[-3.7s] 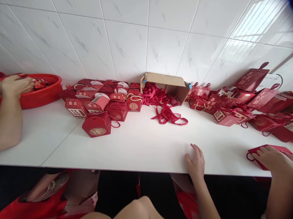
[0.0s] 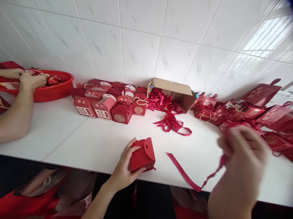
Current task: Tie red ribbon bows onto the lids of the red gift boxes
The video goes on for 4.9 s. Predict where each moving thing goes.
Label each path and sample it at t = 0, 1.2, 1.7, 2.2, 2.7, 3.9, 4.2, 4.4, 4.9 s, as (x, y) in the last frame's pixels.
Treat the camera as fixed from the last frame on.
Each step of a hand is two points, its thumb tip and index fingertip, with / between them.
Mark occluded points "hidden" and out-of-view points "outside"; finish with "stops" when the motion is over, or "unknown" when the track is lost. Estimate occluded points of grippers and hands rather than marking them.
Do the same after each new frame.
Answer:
red gift box with red cord handle: (142, 156) (148, 157) (146, 158) (145, 156) (145, 156) (143, 159) (146, 158) stops
red satin ribbon: (204, 184) (175, 174) (171, 172) (162, 162) (182, 165) (151, 171) (147, 158) (142, 151) (150, 153)
left hand: (142, 164)/(140, 148) (146, 148)/(148, 150) (145, 144)/(147, 146) (145, 151)/(143, 139) (133, 148)/(135, 150) (135, 143)/(137, 148) (124, 147)/(123, 151) (103, 149)/(100, 152) (137, 146)/(135, 153)
right hand: (211, 131)/(209, 127) (155, 147)/(155, 145) (149, 144)/(146, 145) (160, 136)/(158, 138) (187, 143)/(181, 148) (142, 148)/(142, 155) (151, 145)/(149, 142) (166, 149)/(163, 144) (160, 151)/(161, 159)

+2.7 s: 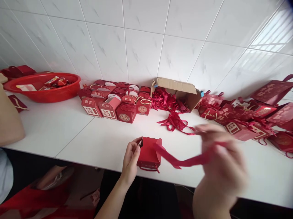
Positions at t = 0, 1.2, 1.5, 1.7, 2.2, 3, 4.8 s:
red satin ribbon: (188, 162) (156, 169) (152, 156) (146, 149) (155, 151) (153, 151) (152, 150)
left hand: (138, 146)/(140, 148) (140, 141)/(142, 146) (129, 145)/(128, 149) (109, 147)/(107, 149) (142, 144)/(140, 151) (133, 147)/(130, 149) unknown
right hand: (193, 141)/(187, 146) (146, 146)/(147, 153) (156, 143)/(153, 140) (171, 148)/(168, 143) (165, 149)/(166, 157) (169, 151)/(173, 156) (177, 160)/(176, 159)

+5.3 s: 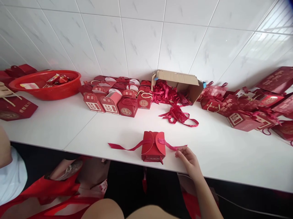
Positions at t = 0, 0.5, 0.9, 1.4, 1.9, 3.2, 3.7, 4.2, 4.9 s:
red satin ribbon: (154, 142) (154, 141) (154, 142) (155, 140) (154, 142) (161, 137) (161, 135) (163, 113) (159, 128)
right hand: (179, 151)/(178, 151) (179, 151)/(178, 151) (173, 155)/(170, 158) (177, 142)/(178, 133) (178, 143)/(179, 147) (192, 101)/(179, 105) (184, 98)/(171, 103) (173, 100)/(171, 99) (168, 125)/(159, 128)

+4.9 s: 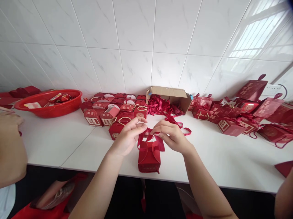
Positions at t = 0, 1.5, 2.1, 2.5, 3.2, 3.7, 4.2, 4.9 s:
red satin ribbon: (150, 136) (150, 149) (150, 149) (150, 149) (150, 150) (152, 146) (153, 145) (148, 147)
left hand: (146, 126)/(146, 123) (144, 150)/(140, 145) (145, 150)/(138, 153) (145, 150)/(137, 153) (145, 150)/(138, 152) (152, 150)/(147, 141) (150, 142)/(147, 134) (141, 145)/(138, 149)
right hand: (158, 133)/(151, 136) (156, 146)/(161, 151) (157, 148)/(162, 157) (159, 148)/(165, 157) (165, 148)/(166, 156) (163, 145)/(160, 148) (154, 149)/(152, 141) (150, 148)/(150, 149)

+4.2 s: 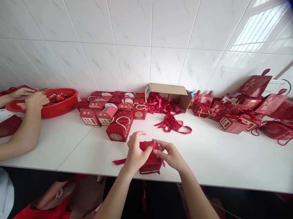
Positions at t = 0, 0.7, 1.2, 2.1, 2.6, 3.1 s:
red satin ribbon: (152, 147) (147, 148) (144, 147) (149, 144) (148, 146) (148, 147)
left hand: (150, 144)/(146, 135) (140, 146)/(137, 150) (142, 143)/(137, 156) (145, 144)/(145, 147) stops
right hand: (154, 150)/(151, 141) (149, 150)/(149, 150) (150, 148)/(147, 148) (150, 146)/(152, 148) (150, 149)/(148, 146) (149, 150)/(148, 153)

